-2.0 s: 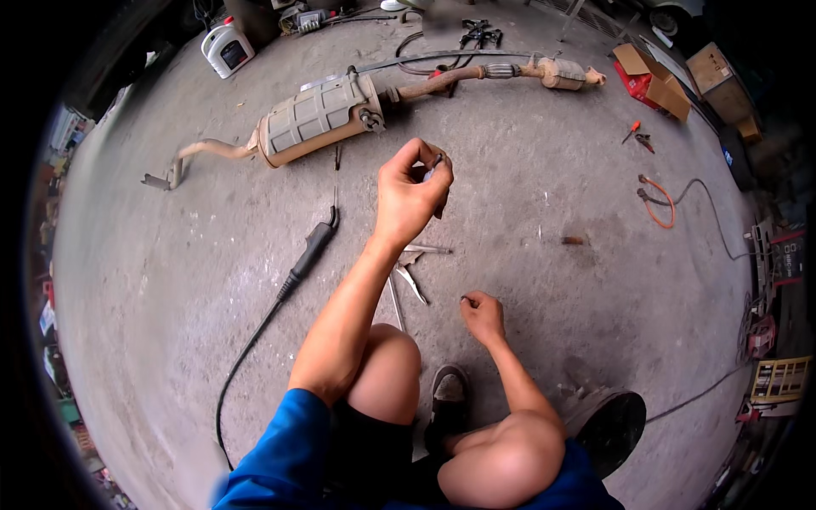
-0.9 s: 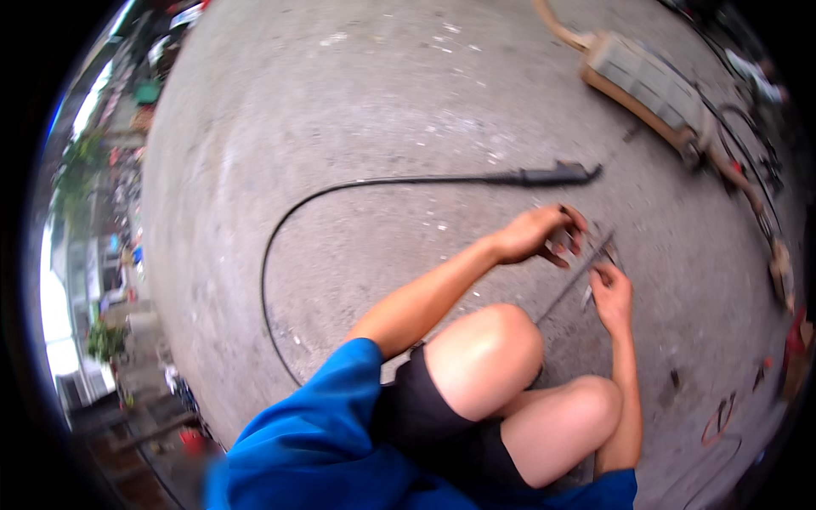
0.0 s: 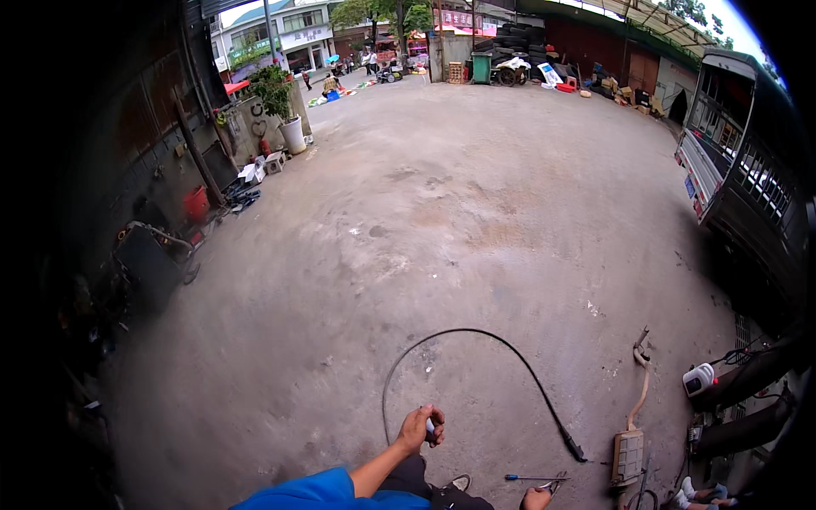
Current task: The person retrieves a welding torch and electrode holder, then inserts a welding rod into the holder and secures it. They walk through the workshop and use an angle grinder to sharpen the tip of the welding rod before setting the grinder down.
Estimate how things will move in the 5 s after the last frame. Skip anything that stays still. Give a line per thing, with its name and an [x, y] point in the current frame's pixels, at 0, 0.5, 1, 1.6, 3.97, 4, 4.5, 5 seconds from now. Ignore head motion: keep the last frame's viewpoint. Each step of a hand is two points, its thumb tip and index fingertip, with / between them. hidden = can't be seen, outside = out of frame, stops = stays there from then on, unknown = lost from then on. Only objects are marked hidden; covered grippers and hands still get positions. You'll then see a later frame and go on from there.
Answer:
small white tube: [430, 427] [264, 417] [187, 383] hidden [101, 276] [101, 275] [101, 257] [108, 242]
left hand: [429, 403]/[441, 421] [246, 399]/[259, 404] [175, 371]/[178, 370] [135, 355]/[136, 354] [100, 273]/[100, 272] [100, 272]/[100, 271] [99, 255]/[99, 254] [106, 240]/[106, 238]
right hand: [532, 485]/[532, 490] [448, 453]/[458, 452] [291, 329]/[297, 329] [143, 294]/[144, 293] [119, 269]/[120, 270] [118, 269]/[120, 269] [119, 261]/[121, 262] [126, 253]/[127, 255]

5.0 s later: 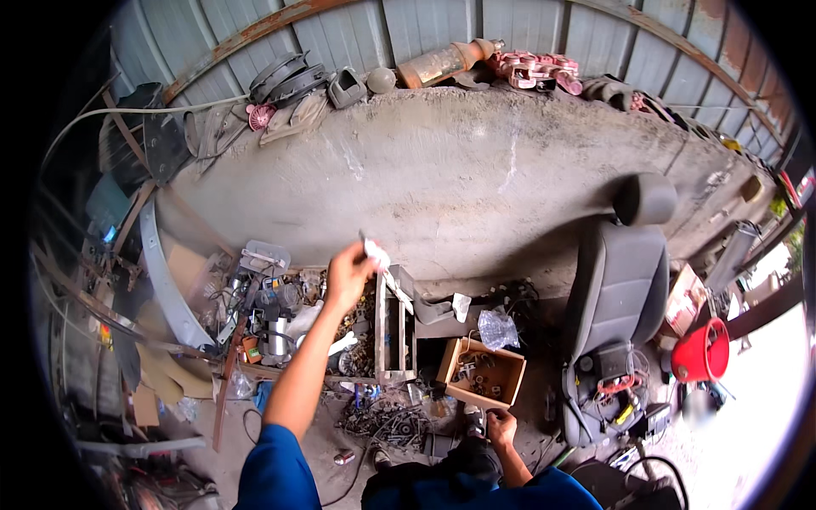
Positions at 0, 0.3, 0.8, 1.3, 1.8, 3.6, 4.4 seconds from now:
small white tube: [376, 254] [411, 110] [410, 84] [410, 82] [421, 75] hidden hidden
left hand: [374, 261]/[375, 245] [417, 107]/[415, 104] [417, 78]/[410, 69] [421, 79]/[406, 70] [417, 377]/[411, 371] outside unknown
right hand: [490, 415]/[488, 413] [517, 408]/[514, 407] [533, 410]/[530, 410] [532, 409]/[530, 410] [491, 384]/[489, 382] outside outside

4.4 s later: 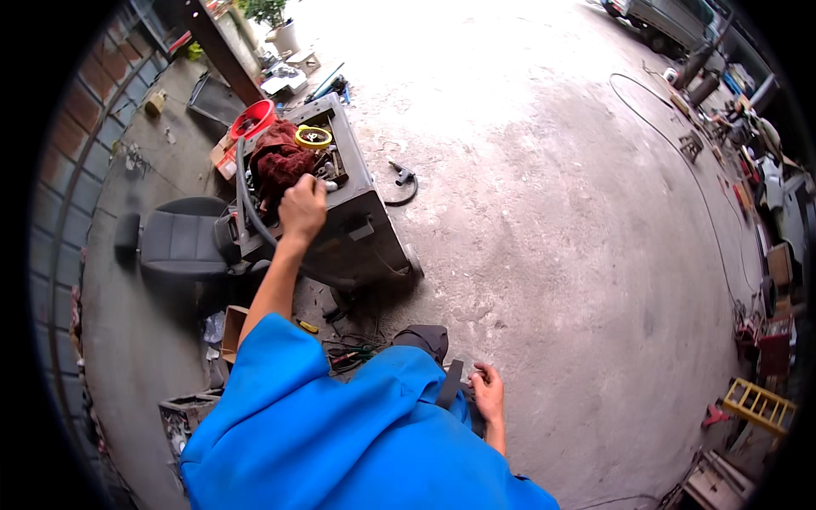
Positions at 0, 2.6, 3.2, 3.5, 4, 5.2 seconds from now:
right hand: [474, 374]/[477, 363] [731, 59]/[729, 55] [738, 78]/[737, 77] [702, 102]/[704, 109] [705, 106]/[705, 107] [697, 115]/[696, 114]

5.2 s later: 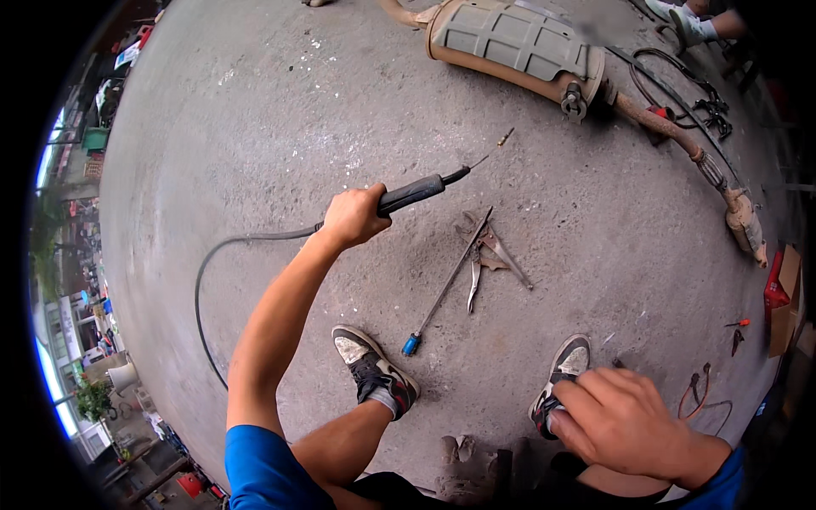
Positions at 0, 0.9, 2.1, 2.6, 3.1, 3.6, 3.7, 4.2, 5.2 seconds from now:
black welding torch with cable: [405, 195] outside outside outside outside outside outside outside [209, 470]
left hand: [386, 215]/[380, 200] outside outside outside outside outside outside outside [223, 506]/[251, 481]

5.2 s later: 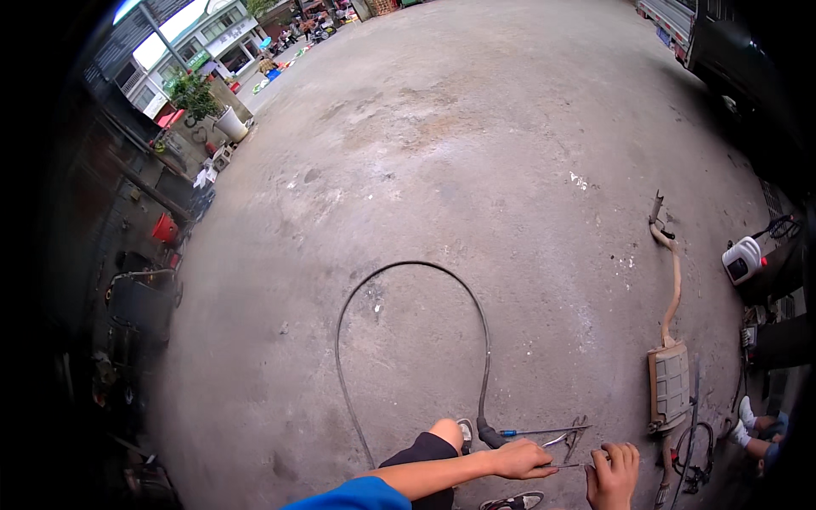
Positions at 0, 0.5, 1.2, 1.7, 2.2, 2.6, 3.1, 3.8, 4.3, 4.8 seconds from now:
black welding torch with cable: [493, 439] [186, 136] [150, 54] [253, 16] [287, 38] outside [315, 14] [345, 45] [312, 11] [338, 38]
left hand: [554, 466]/[537, 459] [160, 109]/[170, 130] [121, 37]/[126, 45] [235, 12]/[243, 16] [266, 5]/[273, 9] outside outside [342, 32]/[341, 37] [326, 5]/[324, 11] [344, 28]/[341, 32]
right hand: [601, 466]/[605, 456] [650, 299]/[645, 287] [390, 18]/[389, 20] [330, 36]/[333, 46] [297, 72]/[301, 74] [328, 20]/[329, 20] [311, 32]/[316, 28] [338, 66]/[341, 63] [302, 10]/[304, 13] [333, 45]/[334, 47]

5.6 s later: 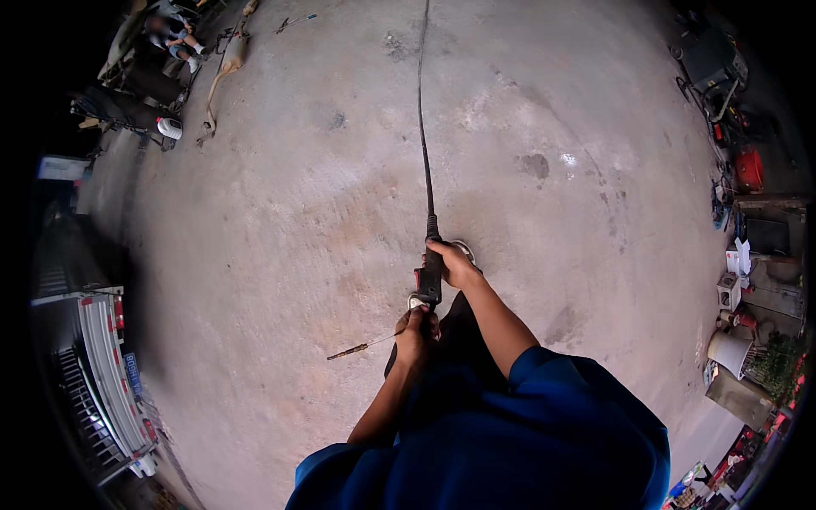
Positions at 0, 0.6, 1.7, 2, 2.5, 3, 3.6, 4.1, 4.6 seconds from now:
black welding torch with cable: [430, 279] [409, 189] [436, 323] [406, 254] [377, 258] [351, 264] [324, 293] [337, 261] [311, 234]
left hand: [417, 308]/[426, 312] [385, 253]/[400, 257] [408, 352]/[406, 355] [336, 303]/[359, 305] [216, 324]/[244, 303] [222, 359]/[228, 330] [202, 391]/[214, 368] [205, 381]/[204, 352] [250, 232]/[285, 199]
right hand: [429, 238]/[427, 248] [424, 27]/[412, 43] [451, 238]/[450, 251] [449, 145]/[443, 160] [441, 144]/[436, 153] [429, 146]/[423, 154] [411, 159]/[404, 170] [419, 155]/[416, 158] [421, 124]/[417, 130]

